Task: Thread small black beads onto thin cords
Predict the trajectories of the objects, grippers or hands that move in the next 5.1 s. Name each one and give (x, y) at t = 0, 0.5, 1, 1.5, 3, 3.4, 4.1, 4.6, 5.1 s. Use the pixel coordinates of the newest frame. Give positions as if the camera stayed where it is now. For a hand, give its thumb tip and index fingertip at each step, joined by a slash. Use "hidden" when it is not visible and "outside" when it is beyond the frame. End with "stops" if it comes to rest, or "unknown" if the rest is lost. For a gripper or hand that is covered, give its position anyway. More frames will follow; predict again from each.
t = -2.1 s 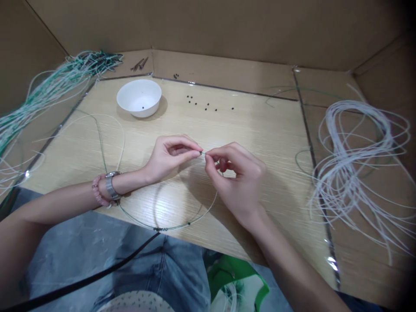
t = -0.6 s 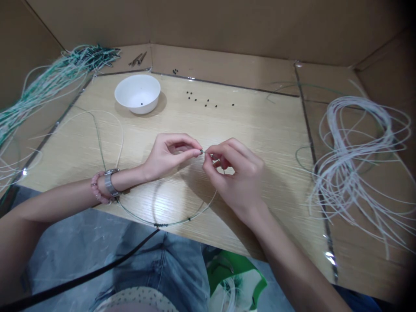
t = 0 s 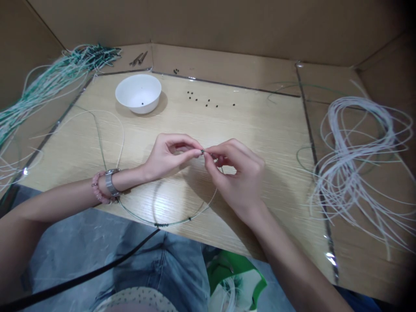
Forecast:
green and white beaded cord pair: (162, 225) (160, 229) (165, 218) (173, 205) (168, 222) (166, 224) (166, 223) (169, 217) (170, 217)
small black bead: (202, 152) (201, 150) (204, 178) (207, 205) stops
small black bead: hidden hidden hidden hidden hidden (207, 148) (205, 146) (209, 141) (209, 140)
left hand: (204, 153)/(203, 151) (201, 151)/(200, 151) (199, 129)/(196, 130) (212, 100)/(206, 104) (213, 142)/(211, 140) (212, 143)/(207, 142) (212, 143)/(205, 144) (212, 140)/(208, 139) (210, 139)/(209, 137)
right hand: (208, 153)/(204, 157) (201, 152)/(201, 153) (209, 150)/(208, 151) (205, 151)/(205, 135) (214, 142)/(214, 147) (209, 144)/(208, 149) (207, 144)/(208, 148) (217, 137)/(218, 142) (216, 141)/(214, 143)

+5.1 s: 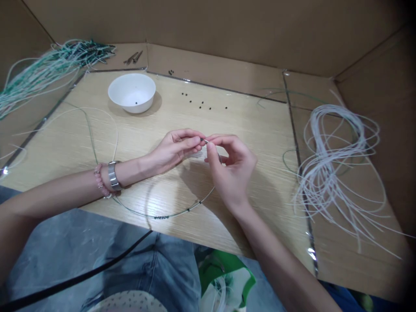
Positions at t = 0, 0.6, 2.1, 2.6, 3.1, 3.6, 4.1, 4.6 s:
green and white beaded cord pair: (162, 217) (161, 217) (160, 217) (160, 218) (162, 216) (173, 194) (171, 212) (174, 209)
left hand: (203, 140)/(202, 137) (203, 141)/(203, 139) (207, 139)/(201, 140) (207, 140)/(201, 140) (207, 140)/(202, 142) (186, 95)/(182, 103) (216, 130)/(214, 133) (194, 103)/(196, 101)
right hand: (209, 142)/(207, 144) (207, 144)/(206, 145) (209, 143)/(207, 146) (209, 145)/(206, 148) (206, 143)/(203, 143) (207, 148)/(206, 151) (219, 130)/(212, 137) (233, 126)/(232, 133)

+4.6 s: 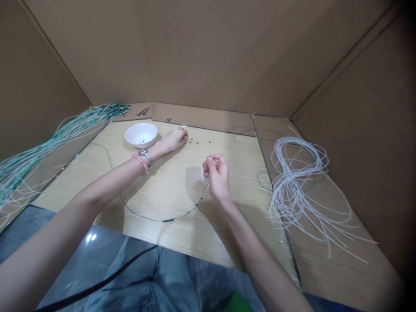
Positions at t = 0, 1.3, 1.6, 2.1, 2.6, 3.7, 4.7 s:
green and white beaded cord pair: (168, 220) (162, 223) (161, 224) (160, 223) (164, 218) (162, 216) (168, 217)
left hand: (185, 140)/(187, 138) (192, 166)/(190, 166) (192, 166)/(188, 167) (192, 165)/(189, 165) (189, 163)/(187, 160) (188, 164)/(183, 160) (170, 118)/(169, 118)
right hand: (207, 155)/(209, 160) (191, 165)/(193, 173) (188, 167)/(191, 175) (191, 164)/(192, 170) (195, 164)/(194, 166) (192, 168)/(192, 167) (198, 166)/(197, 166)

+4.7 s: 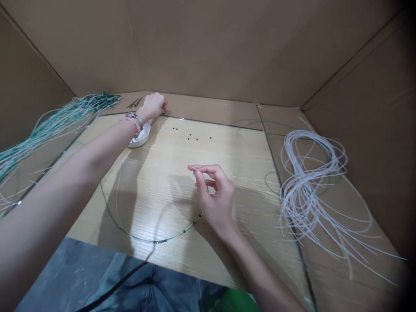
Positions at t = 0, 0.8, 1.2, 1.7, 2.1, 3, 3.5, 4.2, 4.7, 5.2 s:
small black bead: hidden hidden hidden (120, 142) (111, 175) (105, 183) (111, 181) (110, 182) hidden hidden
left hand: (165, 111)/(164, 110) (132, 141)/(139, 138) (135, 135)/(138, 137) (121, 142)/(123, 141) (104, 178)/(116, 167) (103, 191)/(105, 175) (107, 186)/(115, 170) (108, 184)/(112, 174) (161, 107)/(159, 105) (170, 105)/(169, 103)

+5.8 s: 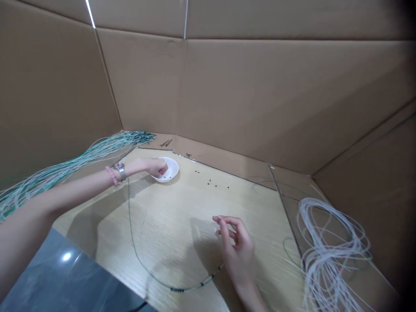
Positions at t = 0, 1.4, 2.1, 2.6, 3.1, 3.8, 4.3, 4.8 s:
small black bead: hidden (166, 178) (166, 178) (166, 178) hidden hidden (193, 205) (203, 203)
left hand: (164, 178)/(162, 177) (202, 223)/(203, 215) (190, 152)/(189, 149) (182, 152)/(183, 149) (171, 179)/(170, 177) (185, 158)/(185, 159) (192, 199)/(190, 189) (194, 207)/(190, 193)

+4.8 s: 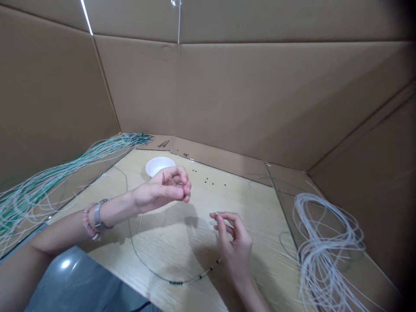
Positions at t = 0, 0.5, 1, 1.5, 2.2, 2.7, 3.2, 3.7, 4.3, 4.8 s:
green and white beaded cord pair: (176, 283) (185, 265) (190, 243) (182, 235) (186, 235) (185, 235) (185, 233) (186, 238) stops
small black bead: (191, 186) (199, 183) hidden hidden hidden hidden (211, 146) (213, 146) stops
left hand: (186, 196)/(183, 184) (199, 187)/(196, 167) (209, 171)/(194, 131) (206, 171)/(192, 131) (209, 175)/(196, 141) (212, 175)/(201, 151) (209, 162)/(191, 146) (208, 164)/(192, 147) stops
right hand: (218, 217)/(215, 217) (225, 204)/(221, 204) (213, 180)/(211, 174) (213, 181)/(209, 176) (214, 177)/(209, 176) (216, 173)/(212, 172) (229, 169)/(224, 168) (228, 172)/(218, 178) (228, 170)/(221, 180) (230, 172)/(220, 182)

